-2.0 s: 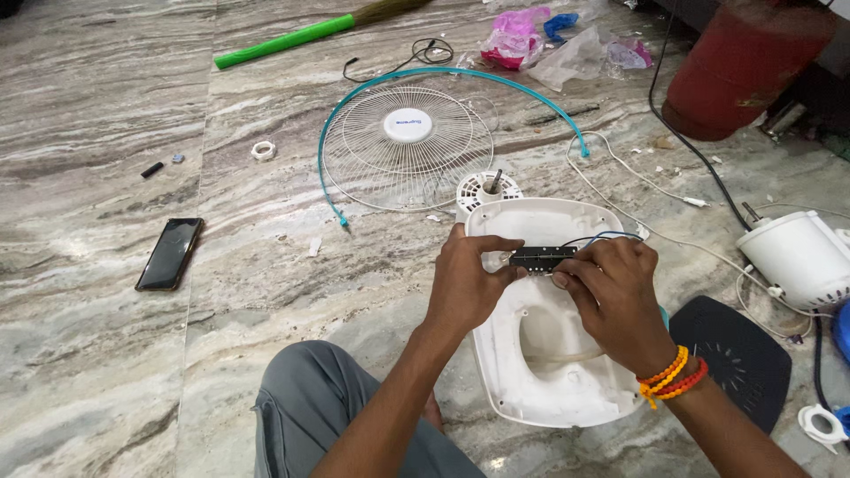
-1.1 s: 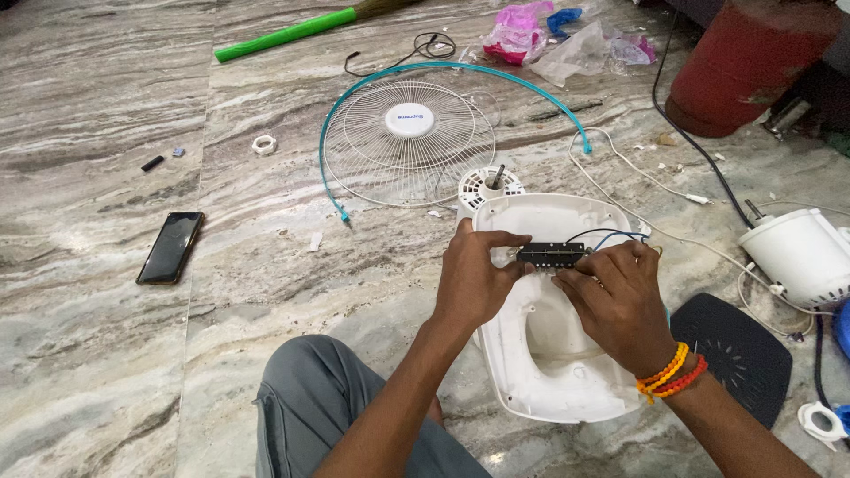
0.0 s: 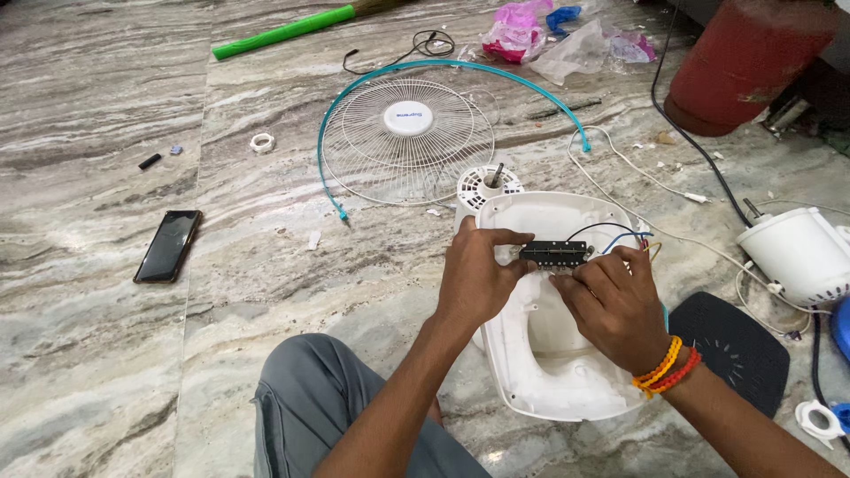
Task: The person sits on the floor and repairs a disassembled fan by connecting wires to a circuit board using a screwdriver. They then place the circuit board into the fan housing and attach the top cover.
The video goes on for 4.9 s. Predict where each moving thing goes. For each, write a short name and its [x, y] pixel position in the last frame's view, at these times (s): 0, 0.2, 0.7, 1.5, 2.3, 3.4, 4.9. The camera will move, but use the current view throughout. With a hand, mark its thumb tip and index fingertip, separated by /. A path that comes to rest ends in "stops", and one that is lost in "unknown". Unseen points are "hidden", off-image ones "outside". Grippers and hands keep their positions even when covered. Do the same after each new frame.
right hand: [559, 286]/[560, 278] [559, 286]/[561, 279] [562, 292]/[559, 277] [561, 285]/[564, 282] [565, 285]/[574, 259] [570, 278]/[567, 262] [632, 240]/[640, 226]

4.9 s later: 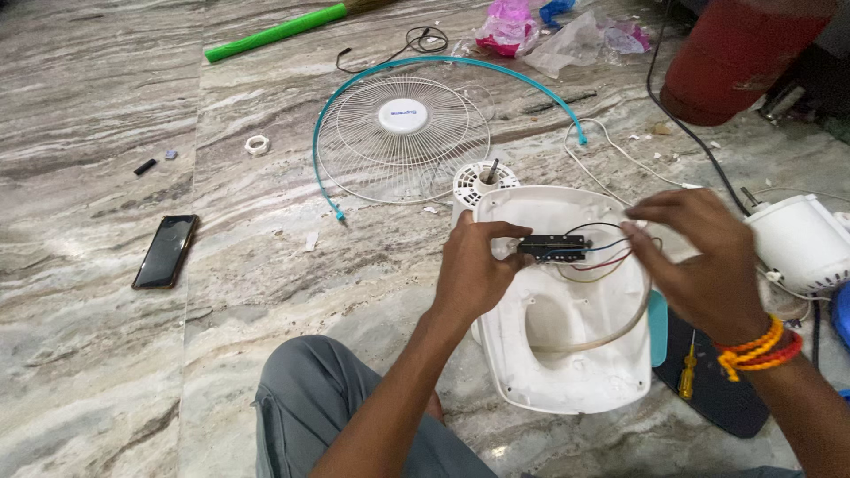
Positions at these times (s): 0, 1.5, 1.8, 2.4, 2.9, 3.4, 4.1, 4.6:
left hand: [532, 266]/[526, 237] [533, 257]/[529, 228] [543, 253]/[539, 222] stops
right hand: [628, 232]/[635, 218] [670, 296]/[672, 290] [629, 311]/[641, 312] [618, 314]/[625, 315] [618, 313]/[622, 308] [660, 310]/[652, 306] [621, 319]/[629, 316] [630, 309]/[635, 308]

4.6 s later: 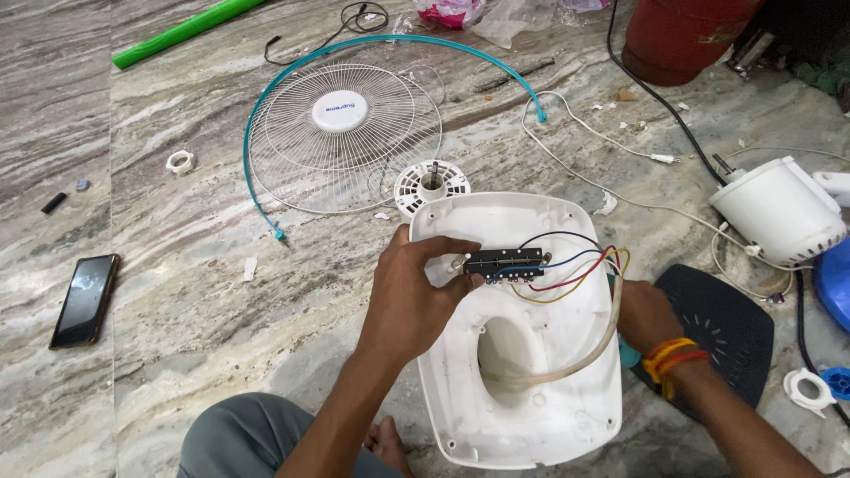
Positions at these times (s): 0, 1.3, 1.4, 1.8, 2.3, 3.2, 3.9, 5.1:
white plastic fan base housing: [518, 327] [520, 343] [519, 342] [518, 344] [519, 342] [518, 337] [521, 334] [524, 333]
black switch circuit board with wires: [505, 264] [492, 288] [490, 287] [492, 290] [492, 289] hidden hidden [491, 283]
left hand: [480, 283]/[474, 245] [483, 297]/[463, 249] [484, 294]/[465, 250] [486, 297]/[468, 258] [480, 294]/[464, 256] [474, 287]/[463, 259] [480, 283]/[462, 253] [447, 280]/[468, 250]
right hand: [603, 304]/[609, 301] [480, 281]/[471, 271] [479, 280]/[468, 269] [483, 283]/[478, 271] [484, 285]/[477, 274] [483, 284]/[466, 263] [472, 277]/[465, 257] [480, 281]/[483, 265]

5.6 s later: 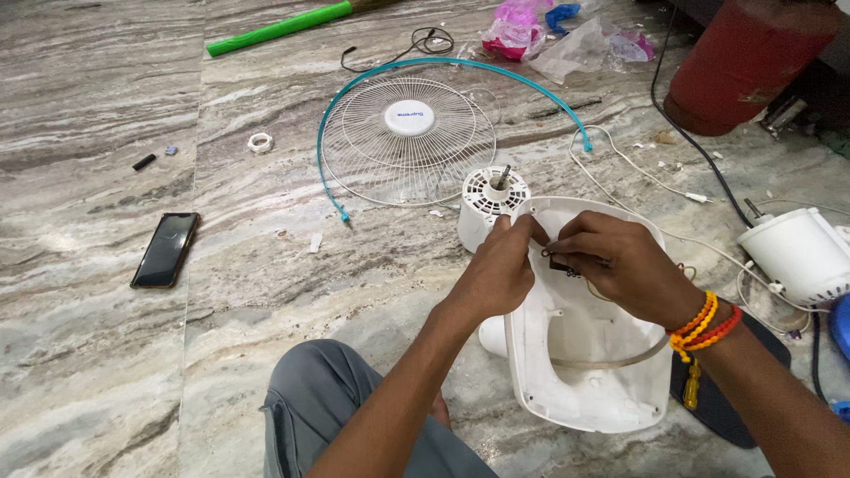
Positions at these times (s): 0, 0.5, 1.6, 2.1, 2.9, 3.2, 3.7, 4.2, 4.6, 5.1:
yellow screwdriver: [692, 381] [692, 381] [692, 381] [692, 381] [692, 381] [692, 381] [692, 381] [692, 381] [761, 344] [687, 307]
left hand: [518, 258]/[541, 237] [520, 261]/[543, 237] [523, 260]/[544, 225] [523, 265]/[553, 220] [519, 258]/[530, 192] [526, 254]/[527, 196] [532, 251]/[526, 193] stops
right hand: [563, 267]/[550, 251] [556, 262]/[554, 247] [564, 266]/[556, 250] [567, 268]/[557, 254] [558, 267]/[563, 253] [555, 265]/[555, 247] [568, 257]/[576, 229] [690, 344]/[718, 361] [743, 315]/[746, 339] [637, 293]/[631, 266]

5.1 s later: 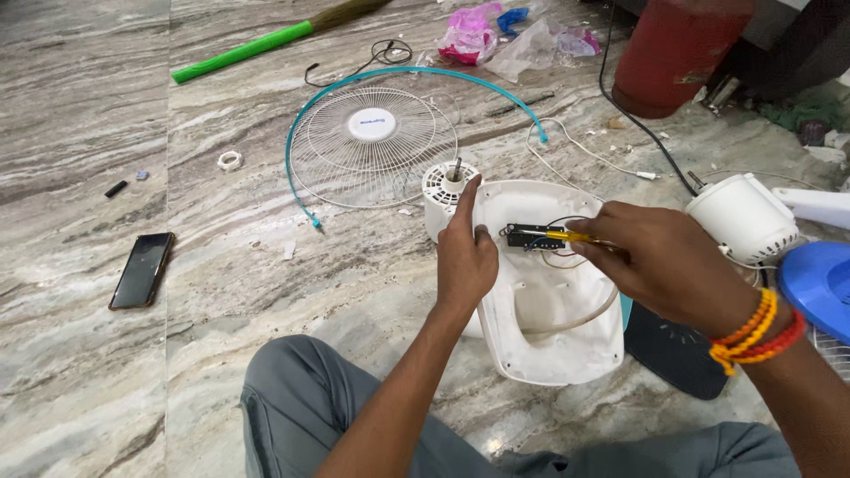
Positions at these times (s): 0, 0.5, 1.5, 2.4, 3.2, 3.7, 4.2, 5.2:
yellow screwdriver: [564, 235] [531, 232] [510, 234] [504, 240] [495, 236] stops
right hand: [573, 253]/[568, 231] [556, 254]/[545, 226] [565, 239]/[555, 230] [550, 249]/[550, 221] [559, 236]/[547, 221] [538, 241]/[554, 220] [563, 241]/[554, 227] [537, 232]/[556, 215]

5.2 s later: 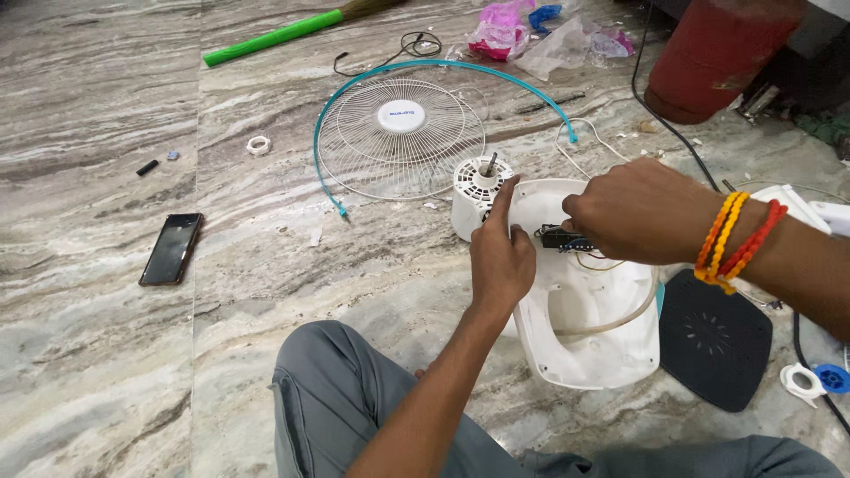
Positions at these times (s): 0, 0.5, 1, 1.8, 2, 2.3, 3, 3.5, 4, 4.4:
left hand: [510, 234]/[515, 174] [516, 232]/[517, 173] [508, 229]/[507, 169] [515, 235]/[516, 170] [510, 238]/[512, 175] [512, 236]/[512, 175] [508, 234]/[506, 174] [505, 239]/[501, 185] stops
right hand: [577, 233]/[597, 216] [607, 236]/[583, 217] [566, 226]/[593, 226] [586, 237]/[604, 227] [571, 228]/[599, 231] [602, 231]/[581, 211] [571, 225]/[592, 219] [563, 230]/[590, 225] [594, 239]/[592, 226] [566, 226]/[581, 229]

